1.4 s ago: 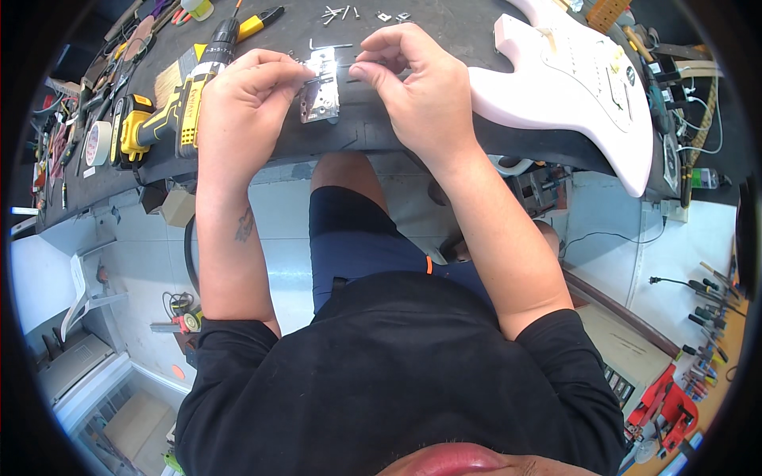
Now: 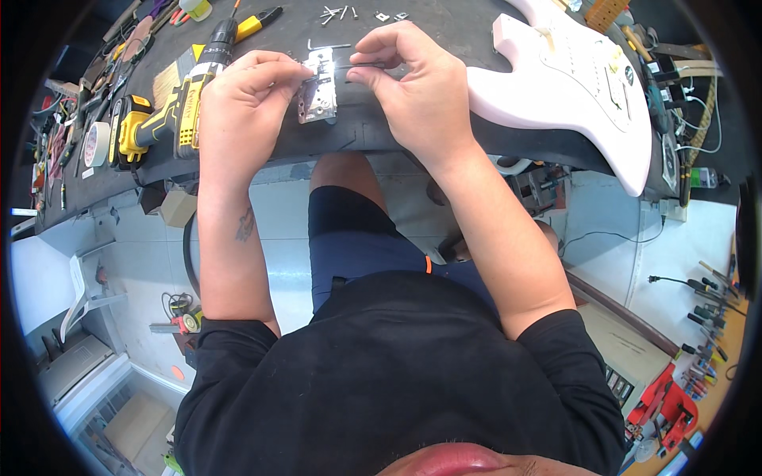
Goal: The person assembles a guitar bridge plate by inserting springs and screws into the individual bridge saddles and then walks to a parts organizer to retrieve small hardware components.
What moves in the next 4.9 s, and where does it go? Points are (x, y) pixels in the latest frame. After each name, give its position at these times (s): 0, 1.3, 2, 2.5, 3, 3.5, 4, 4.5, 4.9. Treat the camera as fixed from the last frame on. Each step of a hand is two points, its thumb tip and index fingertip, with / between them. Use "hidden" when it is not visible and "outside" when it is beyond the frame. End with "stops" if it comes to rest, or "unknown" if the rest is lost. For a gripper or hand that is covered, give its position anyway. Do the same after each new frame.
small dark screwdriver bit: (357, 65) (353, 66) (339, 67) (349, 62) (334, 65) (340, 69) stops
right hand: (357, 68)/(365, 49) (354, 69)/(365, 50) (346, 67)/(363, 55) (347, 58)/(354, 50) (343, 55)/(365, 60) (344, 53)/(369, 71) (347, 56)/(364, 61) (354, 42)/(370, 61) (351, 45)/(368, 65)

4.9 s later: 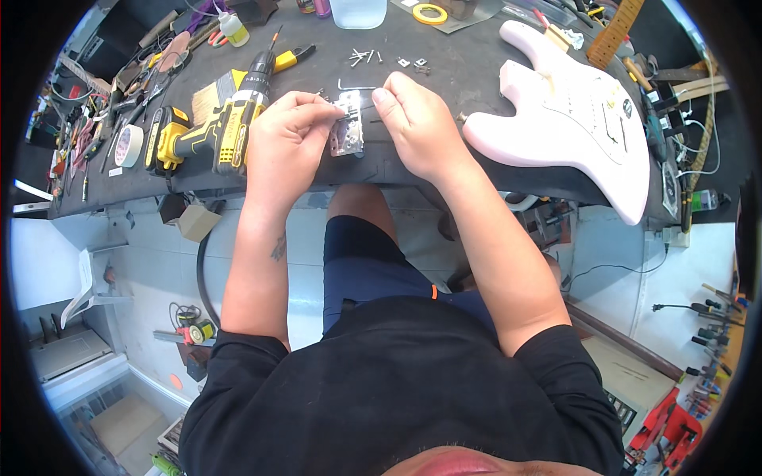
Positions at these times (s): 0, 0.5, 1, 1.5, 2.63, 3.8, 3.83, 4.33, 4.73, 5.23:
small dark screwdriver bit: (369, 106) (372, 109) (400, 76) (421, 71) (401, 84) (396, 84) stops
small metal bridge saddle: (404, 63) (404, 63) (404, 63) hidden (290, 138) (276, 137) (274, 134) (276, 119) (275, 115) (277, 127)
left hand: (327, 122)/(341, 112) (329, 119)/(343, 113) (322, 55)/(328, 44) (394, 60)/(396, 55) (295, 156)/(292, 121) (252, 143)/(294, 131) (250, 140)/(292, 130) (275, 127)/(290, 116) (276, 126)/(291, 114) (281, 143)/(283, 126)
right hand: (377, 89)/(391, 107) (377, 91)/(391, 112) (414, 74)/(403, 92) (441, 75)/(421, 82) (412, 83)/(409, 86) (410, 81)/(407, 90) stops

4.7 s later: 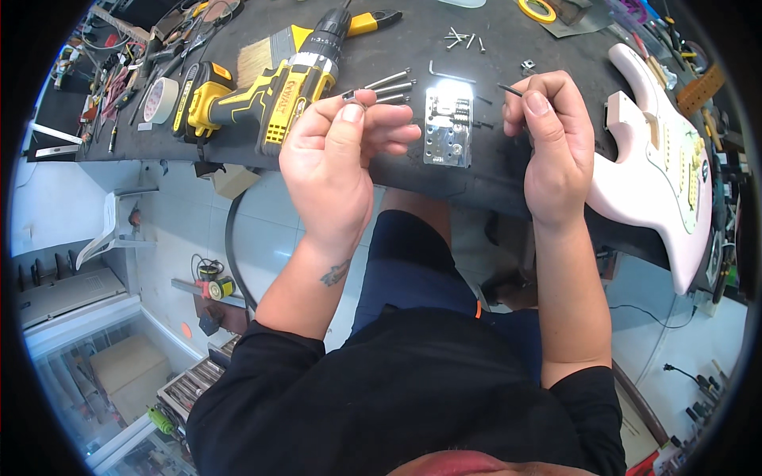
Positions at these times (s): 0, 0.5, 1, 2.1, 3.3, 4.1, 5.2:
small dark screwdriver bit: (512, 90) (509, 88) (506, 87) (514, 110) (518, 110) (517, 113) (515, 118)
small metal bridge saddle: (349, 95) (352, 115) (361, 129) (413, 162) (437, 148) hidden (501, 123)
left hand: (346, 108)/(367, 95) (353, 134)/(358, 112) (363, 135)/(374, 121) (399, 159)/(393, 128) (411, 154)/(405, 117) (412, 131)/(420, 86) (459, 147)/(447, 97)
right hand: (531, 94)/(522, 107) (527, 93)/(521, 101) (522, 91)/(516, 100) (512, 116)/(522, 105) (516, 116)/(525, 102) (514, 118)/(529, 103) (514, 125)/(527, 108)

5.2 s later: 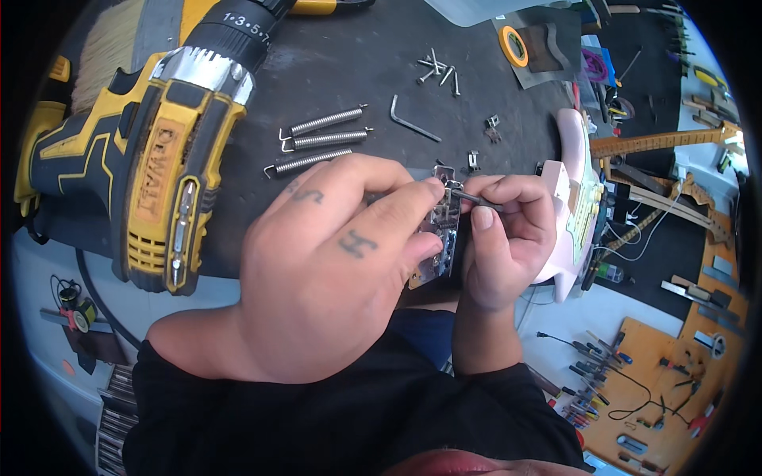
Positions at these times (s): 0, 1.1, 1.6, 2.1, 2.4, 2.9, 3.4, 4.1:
chrome guitar bridge plate: (441, 228) (439, 228) (449, 233) (429, 213) (428, 214) (436, 220) (428, 218) (431, 223)
small dark screwdriver bit: (479, 200) (466, 185) (458, 182) (457, 152) (466, 157) (481, 166) (495, 175) (491, 161)
small metal bridge saddle: (446, 184) (444, 180) (455, 185) (434, 164) (436, 168) (438, 176) (432, 173) (435, 179)
left hand: (424, 245)/(433, 185) (417, 234)/(436, 178) (419, 230)/(457, 179) (404, 207)/(438, 152) (399, 216)/(440, 157) (410, 227)/(446, 163) (397, 217)/(435, 153) (393, 234)/(436, 170)
right hand: (476, 208)/(496, 193) (489, 192)/(486, 183) (483, 178)/(468, 191) (471, 158)/(465, 176) (459, 172)/(465, 189) (452, 174)/(471, 176) (496, 176)/(508, 171) (491, 167)/(499, 153)

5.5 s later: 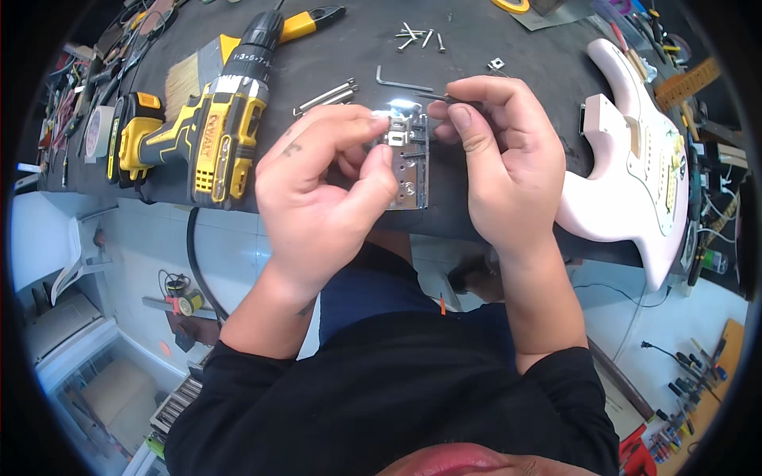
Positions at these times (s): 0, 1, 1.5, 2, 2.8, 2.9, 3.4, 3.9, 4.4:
chrome guitar bridge plate: (407, 156) (410, 155) (406, 156) (392, 153) (356, 164) (354, 163) (360, 163) (360, 162) (377, 150)
small dark screwdriver bit: (443, 99) (439, 102) (439, 102) (426, 108) (424, 116) (424, 117) (412, 119) (411, 116) (443, 89)
small metal bridge saddle: (398, 123) (400, 122) (396, 122) (381, 118) (346, 123) (345, 123) (350, 125) (352, 124) (372, 116)
left hand: (381, 153)/(378, 127) (378, 154)/(385, 124) (380, 151)/(382, 124) (364, 150)/(363, 122) (329, 150)/(329, 106) (328, 147)/(326, 103) (328, 160)/(334, 113) (332, 154)/(334, 110) (341, 131)/(345, 102)
right hand: (456, 105)/(452, 92) (456, 107)/(450, 92) (455, 107)/(446, 94) (447, 112)/(437, 99) (432, 129)/(441, 112) (431, 129)/(440, 112) (435, 128)/(433, 112) (436, 124)/(433, 110) (452, 97)/(449, 83)

